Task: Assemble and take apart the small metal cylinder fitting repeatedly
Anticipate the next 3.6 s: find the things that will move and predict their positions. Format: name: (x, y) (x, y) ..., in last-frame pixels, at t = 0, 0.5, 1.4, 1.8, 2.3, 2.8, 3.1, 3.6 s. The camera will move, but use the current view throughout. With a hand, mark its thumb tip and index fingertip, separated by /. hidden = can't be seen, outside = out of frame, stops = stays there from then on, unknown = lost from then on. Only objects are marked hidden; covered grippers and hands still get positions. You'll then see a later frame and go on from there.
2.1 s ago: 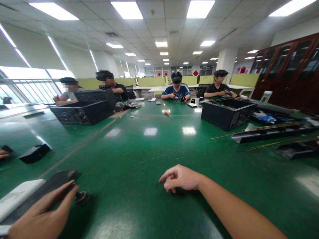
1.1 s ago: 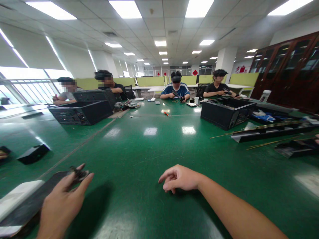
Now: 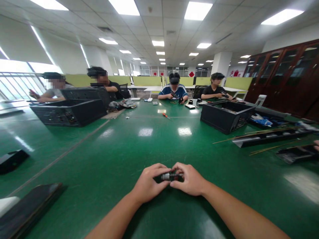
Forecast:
metal cylinder fitting with shaft: (167, 177) (167, 175) (165, 174) (164, 174) (163, 174) (163, 173) stops
small coil spring: (174, 177) (176, 176) (176, 174) (176, 173) (176, 172) (178, 170) stops
left hand: (168, 181)/(173, 173) (168, 179)/(172, 171) (167, 179)/(169, 168) (169, 178)/(170, 169) (167, 177)/(170, 169) (167, 176)/(169, 167) stops
right hand: (172, 186)/(172, 175) (176, 182)/(172, 173) (176, 178)/(173, 175) (176, 176)/(174, 174) (177, 175)/(174, 173) (179, 174)/(176, 171) (179, 171)/(177, 170) (180, 165)/(181, 175)

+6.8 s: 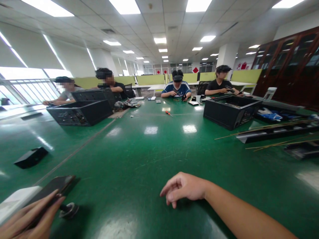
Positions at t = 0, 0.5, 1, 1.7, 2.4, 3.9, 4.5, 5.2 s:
metal cylinder fitting with shaft: (68, 210) (77, 198) (85, 189) (166, 166) (164, 162) (162, 166) (160, 165) (159, 162)
right hand: (168, 203)/(161, 199) (167, 203)/(158, 194) (167, 204)/(159, 196) (177, 176)/(173, 162) (173, 174)/(172, 167) (174, 169)/(171, 169) (174, 168)/(171, 166) (175, 165)/(174, 166)

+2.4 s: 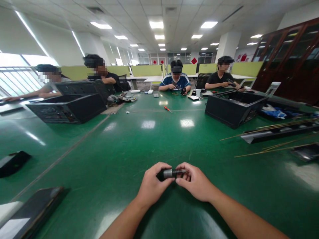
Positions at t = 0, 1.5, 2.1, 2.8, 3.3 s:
metal cylinder fitting with shaft: (169, 173) (167, 179) stops
small coil spring: (178, 173) (179, 173) (179, 172) (182, 169) (187, 166)
right hand: (177, 182)/(175, 173) (178, 176)/(175, 175) (179, 176)/(175, 173) (180, 173)/(178, 173) (189, 162)/(189, 176)

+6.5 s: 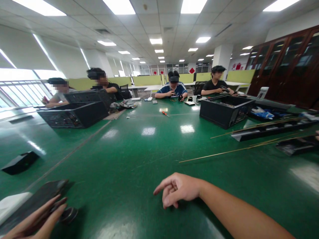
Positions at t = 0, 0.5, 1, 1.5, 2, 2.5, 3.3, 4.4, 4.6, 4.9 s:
metal cylinder fitting with shaft: (69, 214) (87, 190) (100, 172) (162, 171) (161, 172) (162, 173) (161, 173) (158, 170) stops
small coil spring: hidden hidden hidden (168, 170) (170, 172) (171, 172) (171, 172) (172, 169) (173, 169) (175, 168)
right hand: (165, 209)/(154, 196) (165, 210)/(153, 194) (163, 193)/(157, 179) (170, 182)/(168, 166) (169, 180)/(166, 172) (170, 177)/(167, 174) (171, 176)/(169, 175) (172, 173)/(171, 171) stops

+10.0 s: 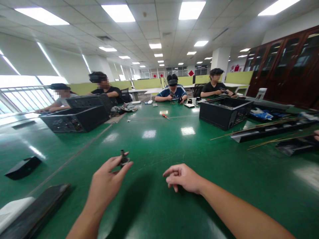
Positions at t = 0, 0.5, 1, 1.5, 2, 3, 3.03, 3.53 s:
metal cylinder fitting with shaft: (124, 160) (164, 170) (165, 172) (164, 172) (163, 170) (162, 170) stops
left hand: (130, 165)/(128, 158) (166, 175)/(167, 167) (168, 175)/(169, 168) (167, 175)/(168, 167) (166, 174)/(167, 167) (165, 173)/(166, 165) stops
right hand: (167, 182)/(164, 177) (176, 177)/(171, 165) (170, 174)/(170, 173) (170, 172)/(169, 172) (171, 172)/(170, 172) (171, 170)/(170, 171) (171, 170)/(170, 171) (173, 169)/(171, 168)

